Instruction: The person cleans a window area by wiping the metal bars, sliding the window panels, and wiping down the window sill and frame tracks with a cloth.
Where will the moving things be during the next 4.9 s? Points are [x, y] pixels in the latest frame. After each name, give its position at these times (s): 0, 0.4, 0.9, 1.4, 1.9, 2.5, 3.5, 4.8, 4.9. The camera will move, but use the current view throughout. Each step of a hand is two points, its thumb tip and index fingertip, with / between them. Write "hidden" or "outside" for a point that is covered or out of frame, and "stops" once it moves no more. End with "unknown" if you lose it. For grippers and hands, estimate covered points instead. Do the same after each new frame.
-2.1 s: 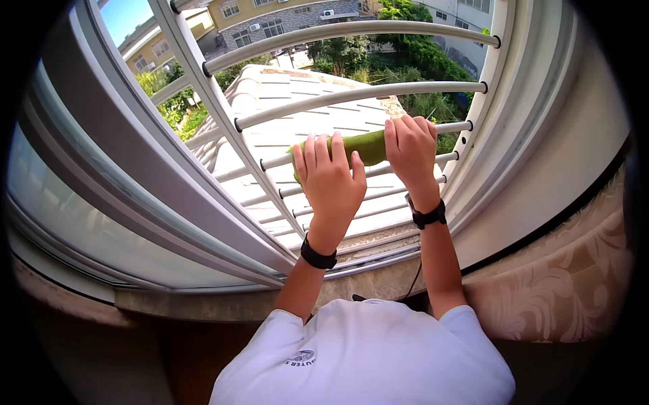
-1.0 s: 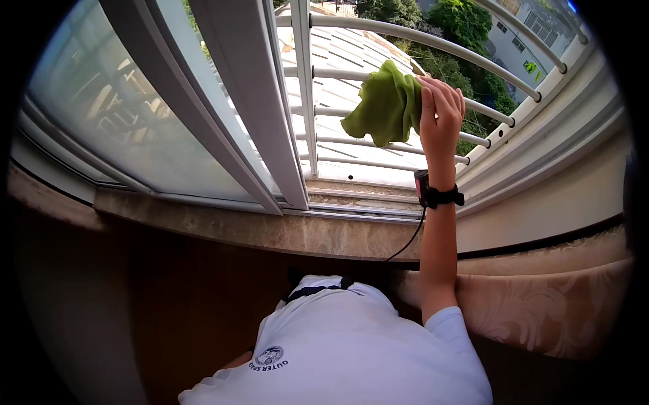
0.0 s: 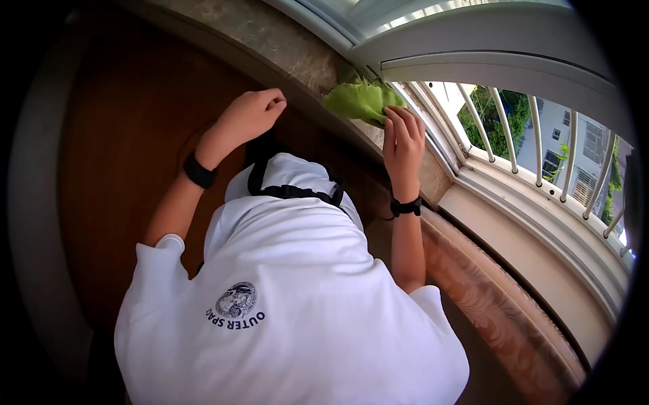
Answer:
green cleaning cloth: [363, 101] [359, 118] [382, 160] [408, 155] [407, 152] [419, 167] [416, 148] [244, 21] [239, 24]
left hand: [282, 105]/[281, 104] [341, 120]/[346, 101] [358, 146]/[366, 138] [390, 129]/[410, 124] [394, 157]/[407, 143] [407, 168]/[420, 152] [403, 156]/[413, 136] [239, 17]/outside [228, 21]/outside
right hand: [388, 119]/[388, 110] [378, 132]/[384, 120] [407, 185]/[413, 185] [436, 178]/[439, 176] [410, 182]/[422, 172] [418, 183]/[429, 171] [397, 177]/[413, 158] [250, 79]/[240, 50] [266, 72]/[256, 45]

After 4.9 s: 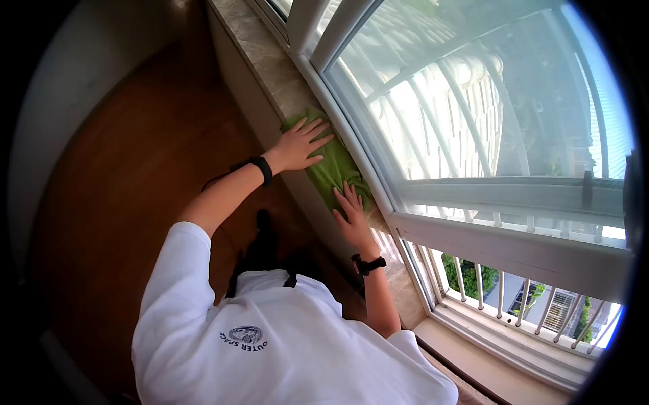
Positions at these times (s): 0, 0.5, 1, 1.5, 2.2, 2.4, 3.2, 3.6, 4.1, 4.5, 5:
green cleaning cloth: [329, 162] [295, 105] [260, 37] [243, 16] outside outside [250, 21] hidden hidden hidden hidden
left hand: [320, 153]/[330, 133] [283, 94]/[285, 74] [256, 35]/[254, 19] [242, 15]/[240, 1] outside [223, 3]/outside [239, 29]/[251, 22] unknown
right hand: [333, 210]/[334, 186] [288, 153]/[291, 124] [241, 71]/[247, 52] [228, 36]/[235, 26] [212, 3]/outside [217, 10]/[223, 4] [238, 29]/[249, 21] unknown

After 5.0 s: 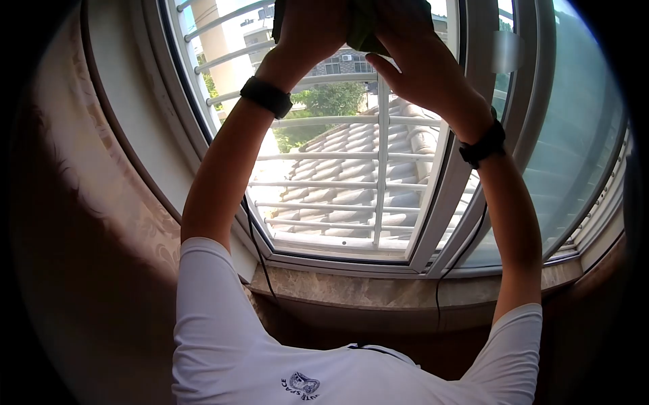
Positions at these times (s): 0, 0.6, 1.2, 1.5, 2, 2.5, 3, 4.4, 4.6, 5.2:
green cleaning cloth: [359, 20] [294, 60] [245, 101] [295, 172] [372, 233] [385, 296] [434, 295] [539, 277] [550, 280] [559, 271]

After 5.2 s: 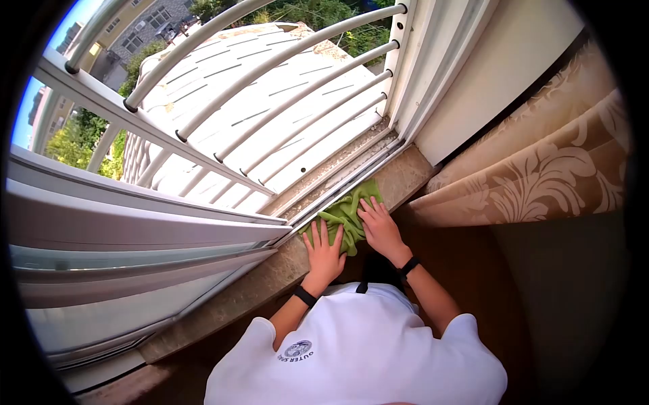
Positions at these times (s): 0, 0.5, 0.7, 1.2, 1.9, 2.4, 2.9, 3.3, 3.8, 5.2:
green cleaning cloth: [345, 217] [376, 193] [376, 188] [326, 54] [318, 42] [319, 48] [297, 62] [293, 102] [294, 95] [329, 84]
left hand: [345, 252]/[343, 223] [379, 225]/[371, 195] [383, 217]/[374, 195] [328, 118]/[302, 66] [296, 39]/[292, 48] [291, 39]/[290, 49] [287, 97]/[273, 80] [277, 127]/[261, 104] [317, 122]/[287, 101] [327, 103]/[312, 78]
right hand: [365, 223]/[362, 211] [394, 191]/[387, 183] [389, 191]/[383, 186] [366, 57]/[359, 41] [315, 17]/[327, 33] [315, 20]/[324, 32] [335, 50]/[326, 48] [322, 86]/[308, 81] [312, 86]/[315, 87] [333, 60]/[343, 70]

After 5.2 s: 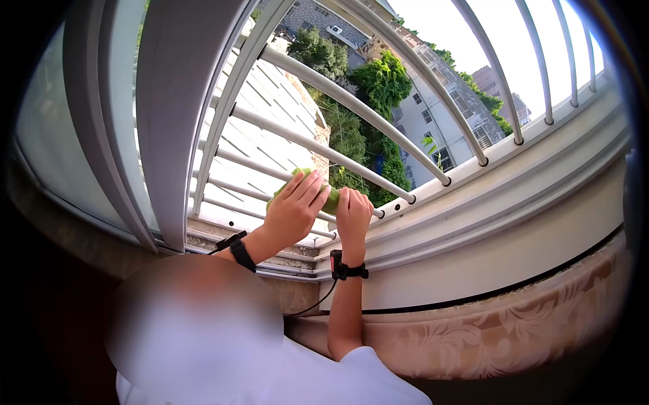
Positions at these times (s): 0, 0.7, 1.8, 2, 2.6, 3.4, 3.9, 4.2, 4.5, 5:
green cleaning cloth: [327, 197] [270, 192] [308, 188] [312, 193] [233, 287] [227, 291] [236, 291] [238, 291] [239, 290] [250, 293]
left hand: [314, 208]/[325, 184] [306, 194]/[306, 183] [284, 183]/[284, 162] [289, 193]/[297, 173] [204, 286]/[213, 275] [194, 294]/[198, 278] [206, 301]/[205, 277] [215, 308]/[212, 280] [231, 310]/[225, 279] [235, 313]/[234, 287]
right hand: [344, 187]/[340, 198] [323, 175]/[321, 191] [346, 195]/[344, 195] [339, 190]/[337, 192] [258, 292]/[258, 288] [252, 303]/[256, 289] [263, 305]/[267, 291] [259, 313]/[263, 298] [252, 301]/[260, 287] [266, 309]/[271, 299]

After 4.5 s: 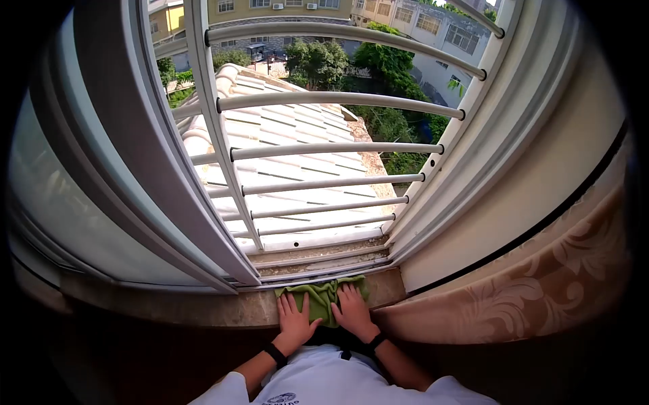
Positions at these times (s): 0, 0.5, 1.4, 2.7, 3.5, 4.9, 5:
green cleaning cloth: [320, 300] [332, 299] [340, 299] [344, 295] [263, 304] [299, 304] [307, 303]
left hand: [319, 320]/[305, 295] [324, 322]/[316, 299] [326, 321]/[319, 298] [336, 316]/[330, 293] [259, 312]/[238, 296] [294, 321]/[284, 299] [299, 321]/[290, 299]
right hand: [334, 306]/[339, 291] [350, 309]/[353, 298] [364, 305]/[366, 290] [352, 304]/[359, 292] [270, 328]/[265, 302] [310, 319]/[309, 299] [322, 311]/[321, 292]

